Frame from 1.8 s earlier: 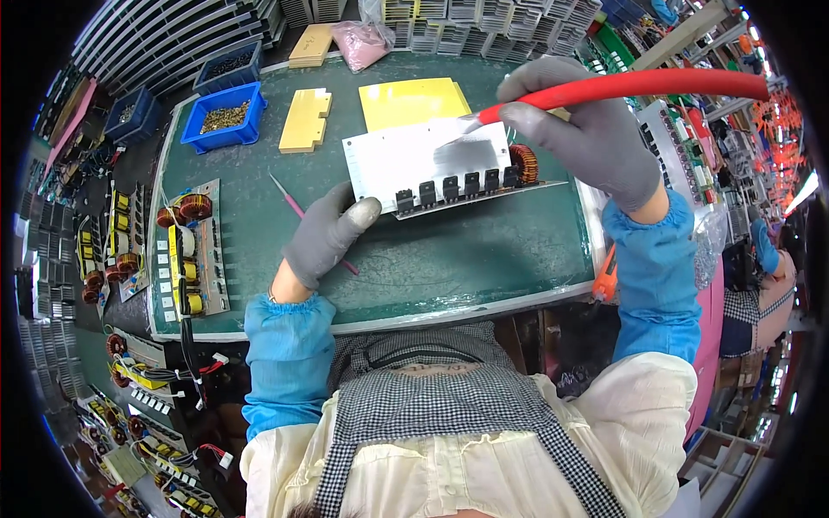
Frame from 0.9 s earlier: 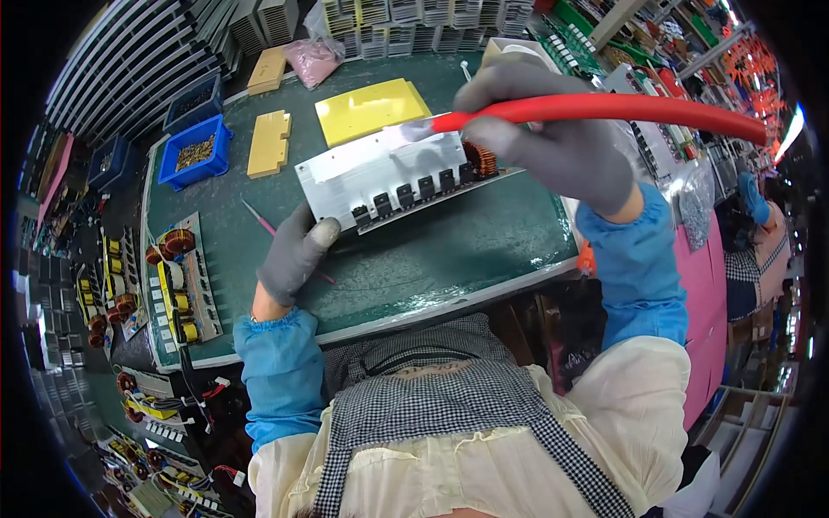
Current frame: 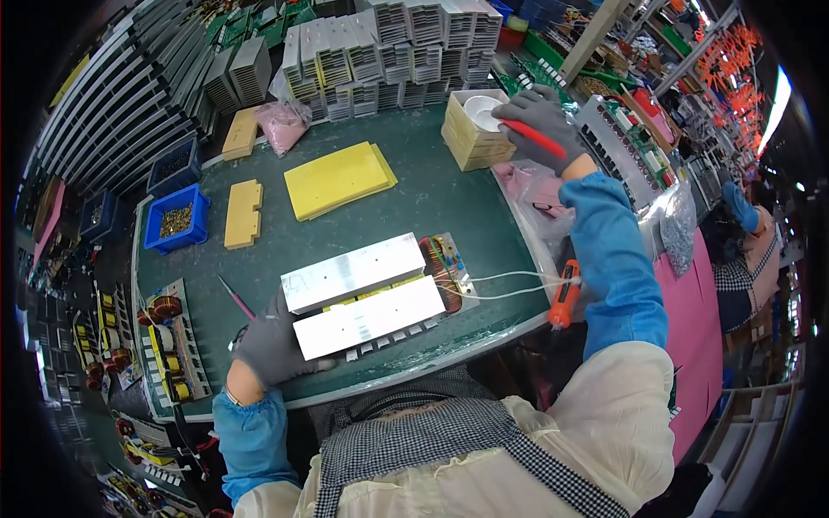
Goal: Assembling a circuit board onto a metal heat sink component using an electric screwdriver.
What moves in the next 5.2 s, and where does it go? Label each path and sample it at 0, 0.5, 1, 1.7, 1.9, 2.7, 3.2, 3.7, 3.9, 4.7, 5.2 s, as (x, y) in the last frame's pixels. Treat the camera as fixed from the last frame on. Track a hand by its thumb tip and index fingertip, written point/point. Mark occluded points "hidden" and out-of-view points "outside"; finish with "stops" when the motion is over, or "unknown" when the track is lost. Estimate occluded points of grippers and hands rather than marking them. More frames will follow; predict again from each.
circuit board with aluminium heat sinks: (369, 297) (380, 312) (384, 327) (383, 326) (380, 325) (381, 325) (380, 324) (373, 293) (370, 289) stops
red-handled brush: (528, 133) (536, 115) (367, 193) (440, 203) (478, 197) (413, 215) (484, 192) (612, 105) (582, 68) (496, 65) (496, 65)
left hand: (331, 361)/(301, 281) (325, 332)/(294, 273) (323, 340)/(293, 294) (320, 336)/(292, 293) (318, 335)/(289, 294) (322, 336)/(292, 293) (319, 333)/(291, 292) (329, 339)/(302, 271) (329, 349)/(300, 275) (312, 351)/(298, 286) (297, 386)/(244, 315)
right hand: (510, 131)/(501, 118) (543, 112)/(524, 78) (320, 233)/(331, 231) (409, 207)/(419, 212) (454, 203)/(461, 203) (382, 227)/(396, 234) (466, 191)/(465, 195) (602, 76)/(593, 55) (599, 70)/(587, 53) (557, 200)/(553, 198) (542, 186)/(537, 182)

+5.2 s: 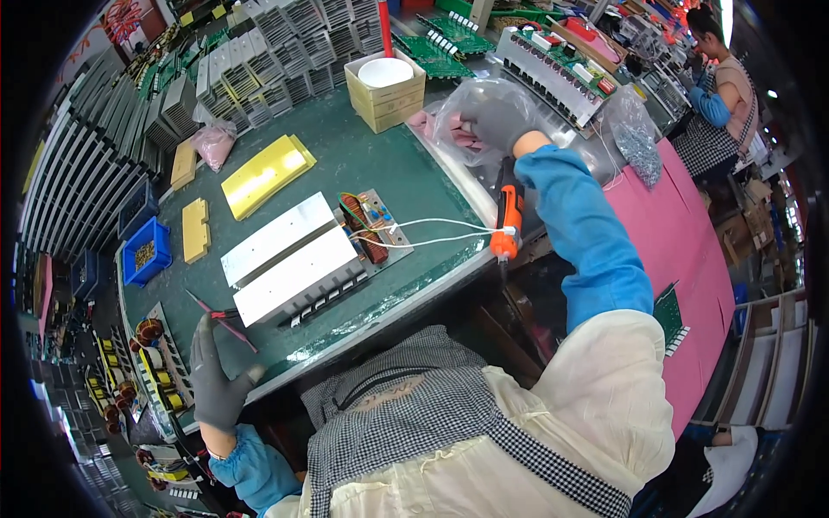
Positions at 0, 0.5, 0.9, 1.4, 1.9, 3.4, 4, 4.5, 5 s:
pink insulating strip: hidden hidden (501, 96) (301, 287) (320, 319) (262, 329) (266, 331) (312, 331) (337, 333)
left hand: (264, 372)/(205, 315) (262, 371)/(206, 319) (237, 373)/(187, 328) (326, 309)/(322, 271) (310, 325)/(335, 314) (250, 346)/(277, 331) (257, 343)/(281, 328) (301, 349)/(324, 332) (298, 363)/(311, 357)
right hand: (468, 127)/(464, 125) (468, 131)/(461, 127) (506, 96)/(508, 91) (308, 298)/(291, 275) (535, 248)/(493, 240) outside (293, 17)/(289, 52) (303, 332)/(271, 288) (371, 318)/(344, 277)

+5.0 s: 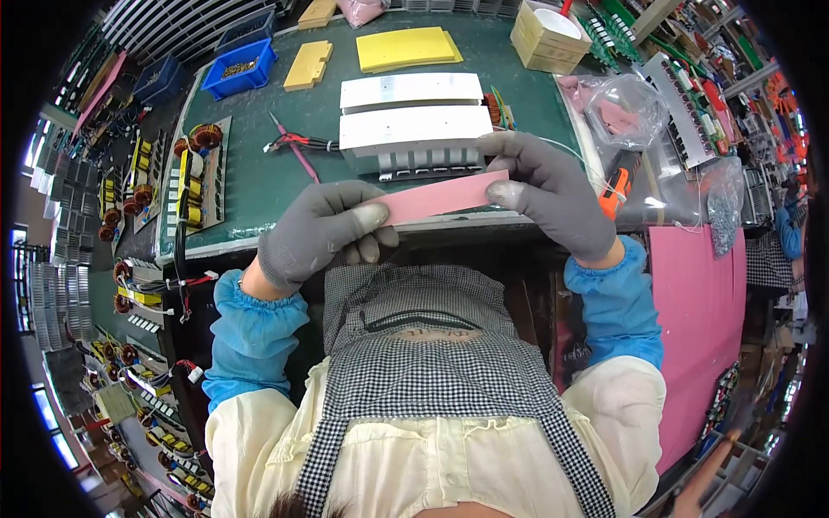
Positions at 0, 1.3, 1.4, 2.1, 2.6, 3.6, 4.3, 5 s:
pink insulating strip: (440, 197) (422, 146) stops
pink insulating strip: hidden hidden hidden hidden hidden hidden (639, 95) (472, 54)
left hand: (380, 209)/(391, 214) (378, 156)/(332, 159) (377, 155)/(329, 157) (378, 151)/(336, 136) (372, 152)/(337, 133) (344, 171)/(288, 121) (320, 113)/(295, 66) (461, 60)/(460, 67)
right hand: (494, 191)/(478, 147) (471, 148)/(518, 120) (471, 148)/(521, 119) (479, 142)/(513, 113) (476, 145)/(511, 114) (644, 128)/(649, 119) (655, 97)/(650, 90) (497, 40)/(484, 42)

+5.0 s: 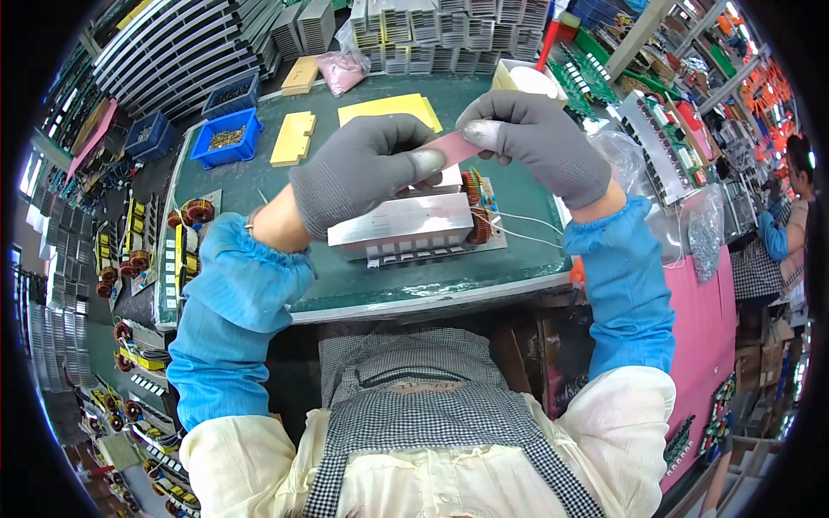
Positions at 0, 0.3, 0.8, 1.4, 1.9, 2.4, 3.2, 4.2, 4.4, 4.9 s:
pink insulating strip: (449, 148) (402, 128) (395, 164) (395, 166) (394, 162) (393, 162) hidden hidden hidden hidden
yellow insulating sheet: (386, 109) (386, 109) (386, 109) (386, 109) (386, 109) (386, 109) (386, 109) (379, 120) (368, 115) (408, 193)
left hand: (438, 159)/(438, 159) (356, 134)/(362, 125) (344, 163)/(363, 164) (333, 165)/(354, 169) (358, 193)/(356, 168) (351, 192)/(353, 168) (330, 175)/(331, 147) (344, 159)/(341, 101) (343, 141)/(334, 78) (366, 254)/(365, 159)
right hand: (474, 132)/(460, 131) (446, 122)/(438, 119) (436, 152)/(425, 152) (448, 154)/(435, 157) (445, 193)/(427, 129) (448, 195)/(430, 132) (465, 187)/(444, 129) (496, 177)/(480, 134) (501, 175)/(485, 131) (470, 179)/(459, 158)

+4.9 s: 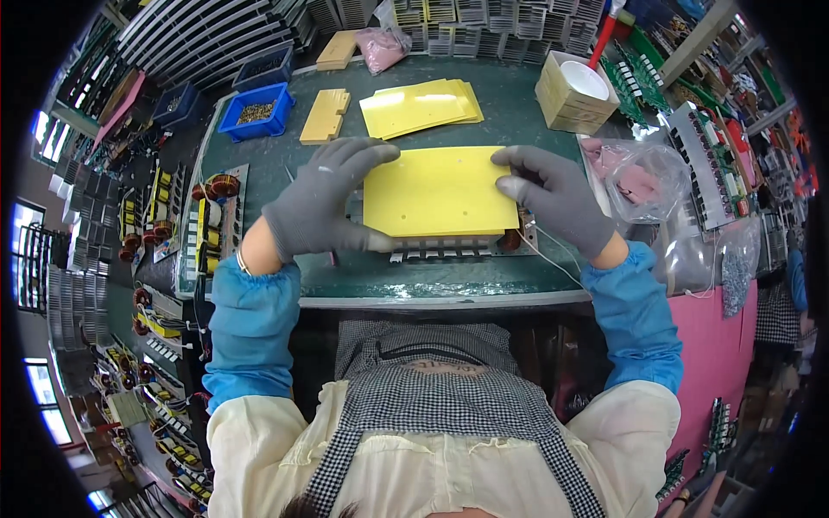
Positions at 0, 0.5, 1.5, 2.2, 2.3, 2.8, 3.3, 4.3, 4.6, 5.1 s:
small black screw: hidden hidden hidden hidden hidden hidden hidden (412, 159) (412, 160) (460, 162)
left hand: (389, 249)/(396, 148) (363, 188)/(356, 155) (293, 81)/(286, 74) (292, 95)/(290, 93) (298, 100)/(294, 97) (296, 95)/(299, 82) (299, 71)/(297, 73) (406, 172)/(426, 176) (399, 191)/(416, 188) (308, 178)/(329, 157)
right hand: (507, 181)/(499, 156) (500, 187)/(496, 169) (533, 171)/(530, 141) (524, 193)/(516, 164) (521, 198)/(511, 167) (527, 196)/(514, 162) (528, 187)/(512, 157) (433, 160)/(405, 104) (430, 160)/(411, 109) (464, 152)/(462, 133)

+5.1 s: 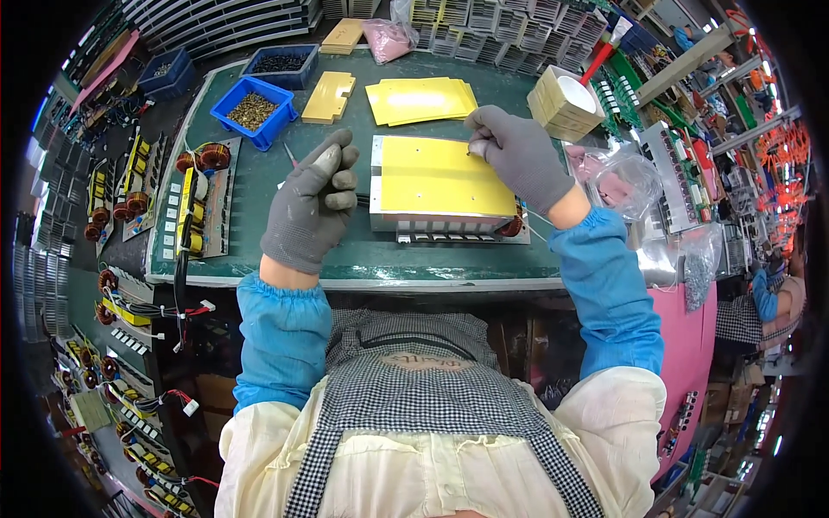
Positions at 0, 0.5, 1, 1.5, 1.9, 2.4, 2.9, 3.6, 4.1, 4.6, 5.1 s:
small black screw: hidden hidden (369, 141) (418, 148) hidden hidden hidden hidden hidden (419, 149) (419, 149)
left hand: (326, 149)/(344, 133) (334, 138)/(358, 139) (358, 130)/(386, 149) (328, 141)/(354, 133) (338, 140)/(360, 137) (349, 119)/(382, 136) (366, 129)/(389, 147) (369, 145)/(398, 150) (272, 120)/(359, 99) (290, 50)/(284, 46) (281, 58)/(271, 61)
right hand: (474, 144)/(473, 127) (469, 152)/(467, 139) (387, 145)/(380, 114) (429, 137)/(423, 124) (425, 141)/(419, 128) (386, 147)/(370, 117) (389, 142)/(378, 108) (398, 148)/(380, 114) (406, 154)/(391, 120) (487, 145)/(473, 117) (483, 158)/(467, 128)

